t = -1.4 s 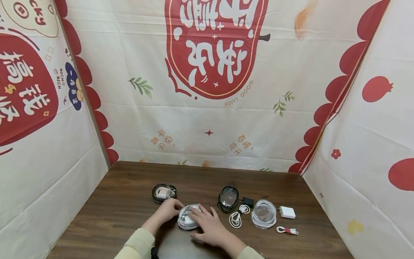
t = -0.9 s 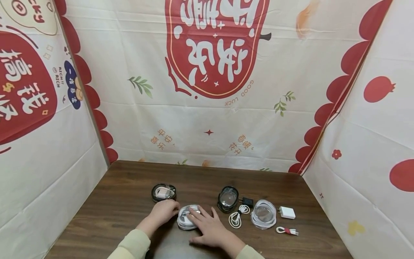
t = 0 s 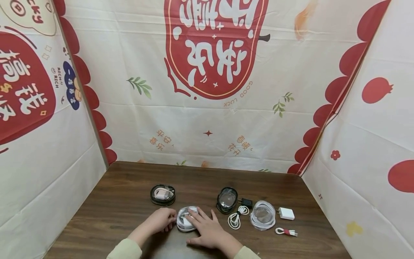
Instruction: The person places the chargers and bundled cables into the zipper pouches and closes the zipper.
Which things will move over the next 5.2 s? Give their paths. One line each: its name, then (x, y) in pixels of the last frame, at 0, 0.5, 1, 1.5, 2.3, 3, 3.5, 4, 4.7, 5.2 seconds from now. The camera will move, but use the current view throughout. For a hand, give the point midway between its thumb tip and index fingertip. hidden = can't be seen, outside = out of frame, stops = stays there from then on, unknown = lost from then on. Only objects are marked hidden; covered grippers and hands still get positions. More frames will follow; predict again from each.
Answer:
left hand: (182, 222) (182, 229) (183, 222) (184, 216) (184, 221) (186, 227) (191, 230) (188, 225) stops

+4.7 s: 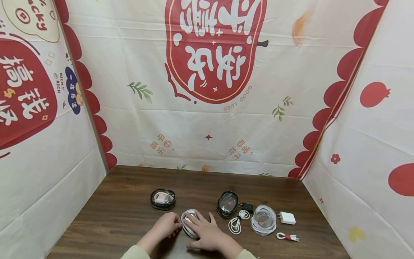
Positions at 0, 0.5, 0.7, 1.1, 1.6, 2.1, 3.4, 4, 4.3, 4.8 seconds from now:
left hand: (187, 226) (187, 229) (187, 231) (189, 235) (193, 239) (190, 236) (184, 228) (184, 235) (184, 237) (185, 246)

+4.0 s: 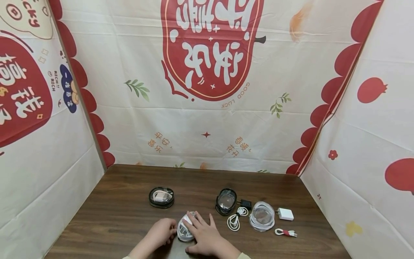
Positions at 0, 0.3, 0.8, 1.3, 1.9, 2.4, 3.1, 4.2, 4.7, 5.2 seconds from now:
left hand: (183, 232) (183, 235) (184, 244) (182, 237) (183, 227) (184, 230) (186, 233) (185, 232) (183, 231) (184, 221)

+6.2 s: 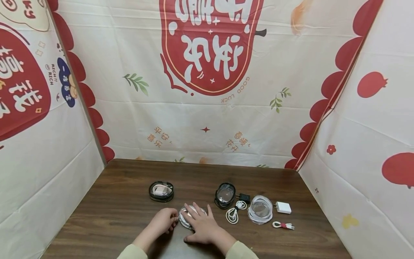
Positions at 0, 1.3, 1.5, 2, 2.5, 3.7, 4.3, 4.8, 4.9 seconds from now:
left hand: (184, 221) (185, 223) (185, 223) (185, 221) (184, 218) (190, 228) (188, 221) (194, 226) (197, 228)
right hand: (188, 224) (190, 218) (191, 217) (191, 215) (191, 219) (191, 223) (194, 216) (206, 207) (206, 208)

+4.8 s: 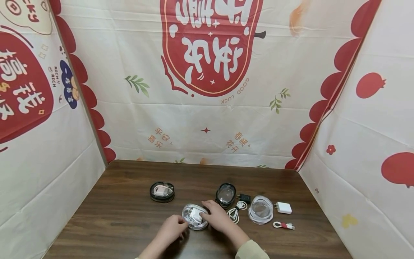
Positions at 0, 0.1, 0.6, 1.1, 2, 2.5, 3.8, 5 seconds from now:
white-trimmed clear zipper pouch: (195, 217) (195, 216) (196, 214) (195, 210) (194, 210) (193, 206) (191, 196) (190, 196)
left hand: (195, 226) (198, 228) (198, 222) (195, 213) (191, 208) (189, 203) (188, 194) (222, 201)
right hand: (207, 208) (207, 209) (207, 210) (206, 215) (211, 207) (209, 208) (206, 202) (237, 198)

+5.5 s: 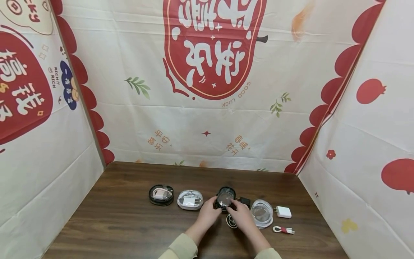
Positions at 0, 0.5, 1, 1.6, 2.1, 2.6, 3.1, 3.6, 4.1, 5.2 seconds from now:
black-trimmed clear zipper pouch: (225, 199) (223, 199) (219, 202) (213, 212) (206, 217) (202, 220) (200, 221) (199, 221) (200, 221) hidden
left hand: (226, 203) (223, 202) (220, 207) (212, 217) (207, 223) (202, 224) (198, 219) (196, 214) (197, 214) unknown
right hand: (235, 202) (232, 203) (229, 207) (221, 219) (214, 226) (214, 226) (210, 232) (207, 236) (225, 223) (239, 224)

